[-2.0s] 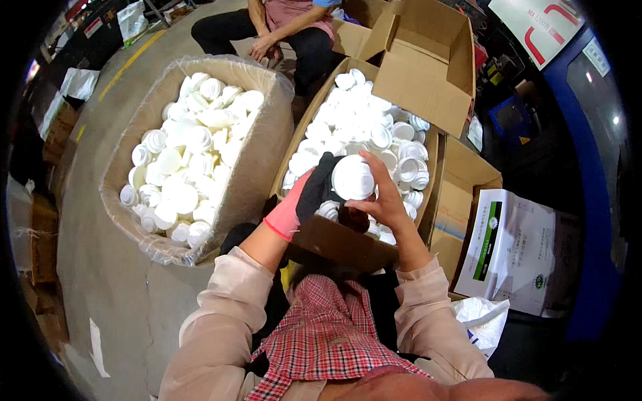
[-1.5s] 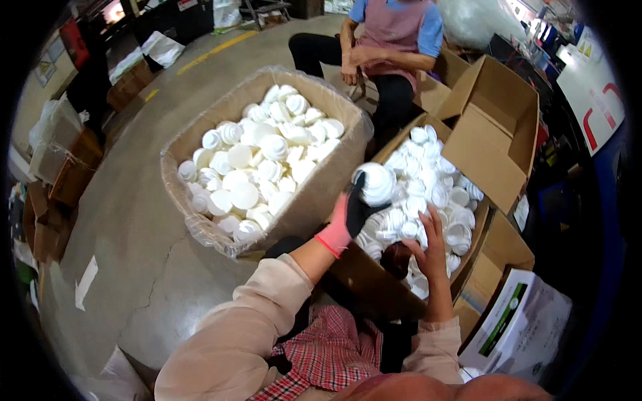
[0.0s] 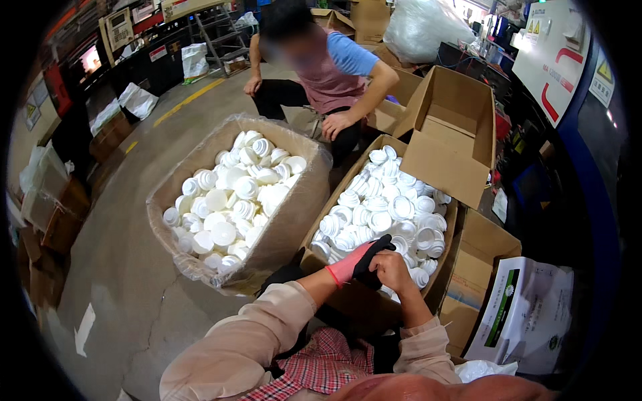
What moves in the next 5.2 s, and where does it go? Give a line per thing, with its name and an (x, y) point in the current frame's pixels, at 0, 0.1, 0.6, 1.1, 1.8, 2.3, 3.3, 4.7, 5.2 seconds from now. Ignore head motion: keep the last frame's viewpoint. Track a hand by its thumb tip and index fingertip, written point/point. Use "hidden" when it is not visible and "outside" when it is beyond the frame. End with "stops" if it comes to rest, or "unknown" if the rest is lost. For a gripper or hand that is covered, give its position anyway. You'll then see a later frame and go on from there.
left hand: (386, 261)/(392, 247) (388, 271)/(395, 251) (382, 254)/(392, 250) (402, 253)/(399, 262) (387, 271)/(398, 249) (382, 267)/(392, 250) (372, 255)/(379, 252) (389, 264)/(391, 251) (383, 268)/(392, 252)
right hand: (381, 267)/(374, 268) (381, 267)/(377, 269) (368, 263)/(374, 267) (395, 268)/(392, 270) (382, 271)/(377, 275) (379, 270)/(373, 272) (362, 266)/(366, 268) (380, 268)/(376, 270) (379, 270)/(374, 271)

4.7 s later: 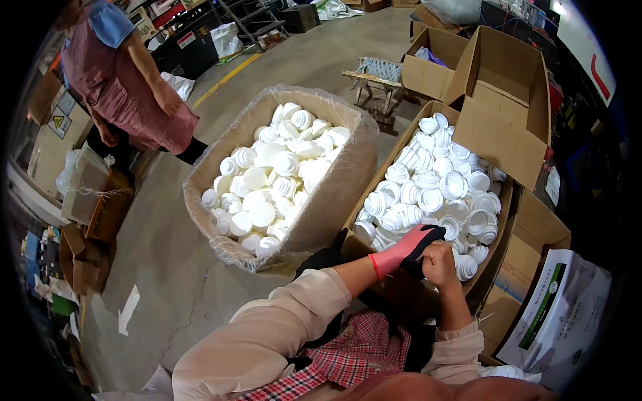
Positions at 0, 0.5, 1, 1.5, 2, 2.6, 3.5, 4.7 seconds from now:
small white plastic caps: hidden hidden hidden (573, 355) (573, 355) (482, 314) (515, 289) hidden
left hand: (436, 253)/(440, 238) (430, 257)/(441, 238) (416, 249)/(426, 235) (431, 246)/(439, 244) (433, 268)/(438, 253) (416, 288)/(429, 271) (424, 292)/(434, 275) (405, 200)/(403, 194)
right hand: (426, 258)/(421, 259) (425, 260)/(420, 260) (408, 262)/(410, 263) (414, 261)/(415, 263) (499, 273)/(500, 263) (481, 315)/(499, 317) (519, 296)/(521, 297) (482, 237)/(476, 238)

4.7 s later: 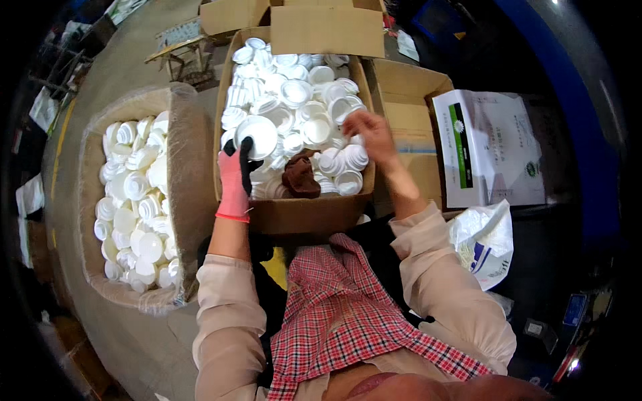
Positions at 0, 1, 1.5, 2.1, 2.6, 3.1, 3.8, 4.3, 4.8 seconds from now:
white round plastic lid: (256, 137) (238, 139) (257, 141) (268, 149) (272, 154) (273, 152) (274, 145) stops
white ridged plastic ring: hidden hidden hidden (315, 128) (291, 146) (287, 146) (299, 140) (283, 147) (285, 146)
left hand: (249, 139)/(245, 134) (198, 134)/(228, 110) (241, 138)/(257, 113) (290, 163)/(267, 129) (279, 154)/(269, 132) (282, 151)/(272, 131) (262, 153)/(264, 124) (264, 148)/(268, 121) (255, 145)/(270, 119)
right hand: (349, 123)/(344, 127) (347, 137)/(346, 133) (350, 136)/(348, 132) (339, 137)/(332, 128) (314, 151)/(309, 123) (303, 168)/(299, 125) (310, 164)/(312, 116) (294, 172)/(282, 132) (297, 170)/(286, 133)

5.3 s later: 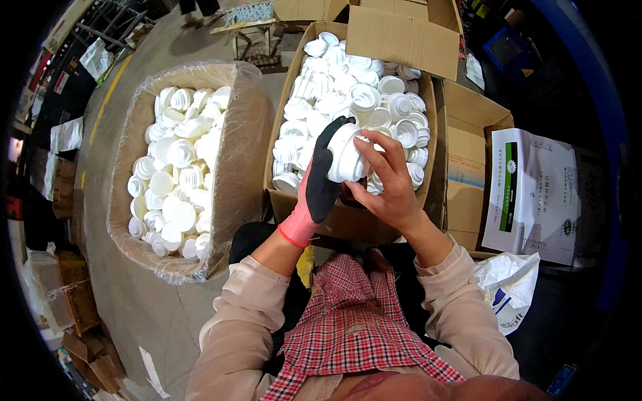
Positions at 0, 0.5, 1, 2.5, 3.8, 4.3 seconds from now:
brown cloth: (351, 195) (351, 195) (351, 195) hidden (348, 152) (375, 153)
white round plastic lid: (343, 152) (373, 153) (353, 147) (334, 161) (298, 141) (346, 158)
left hand: (326, 149)/(340, 125) (367, 171)/(356, 148) (351, 149)/(348, 139) (328, 162)/(329, 140) (293, 139)/(299, 129) (354, 173)/(345, 145)
right hand: (357, 182)/(358, 142) (406, 126)/(383, 137) (389, 117)/(361, 125) (330, 198)/(354, 140) (352, 159)/(359, 147) (374, 152)/(380, 141)

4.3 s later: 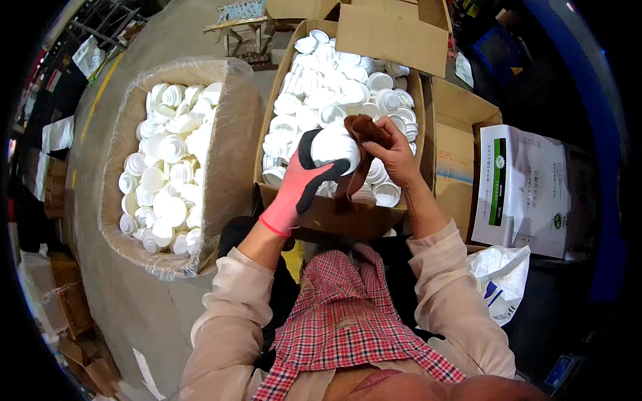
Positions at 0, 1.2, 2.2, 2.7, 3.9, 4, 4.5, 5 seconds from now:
brown cloth: (363, 145) (351, 146) (361, 186) (360, 184) (364, 151) (365, 150) (369, 164) (366, 159)
white round plastic lid: (335, 150) (341, 170) (335, 146) (330, 150) (335, 153) (336, 154) (340, 147) (348, 174)
left hand: (343, 164)/(333, 138) (348, 187)/(333, 155) (312, 141)/(327, 132) (309, 140)/(323, 133) (337, 158)/(328, 138) (336, 157)/(327, 137) (346, 165)/(330, 132) (356, 192)/(343, 155)
right hand: (362, 144)/(368, 134) (357, 168)/(359, 149) (344, 171)/(354, 121) (354, 157)/(351, 128) (360, 138)/(361, 133) (362, 141)/(364, 136) (367, 137)/(369, 132) (358, 162)/(359, 153)

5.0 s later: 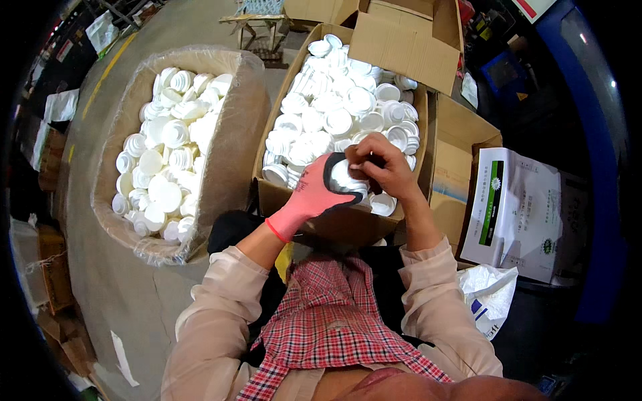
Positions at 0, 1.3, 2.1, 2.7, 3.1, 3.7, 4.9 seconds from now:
brown cloth: (367, 165) (349, 183) (349, 183) (349, 183) (349, 183) (334, 164) (329, 191)
white round plastic lid: (348, 178) (342, 144) (190, 124) hidden hidden hidden hidden
white round plastic lid: hidden hidden hidden hidden (302, 144) (319, 155) (306, 148)
left hand: (354, 197)/(346, 159) (291, 128)/(322, 127) (221, 138)/(233, 124) (291, 137)/(301, 134) (304, 134)/(305, 120) (306, 132)/(336, 134) (311, 145)/(319, 125)
right hand: (360, 167)/(362, 159) (355, 159)/(356, 129) (376, 146)/(376, 137) (371, 148)/(373, 144) (350, 175)/(351, 146) (342, 183)/(337, 170) (344, 177)/(351, 144)

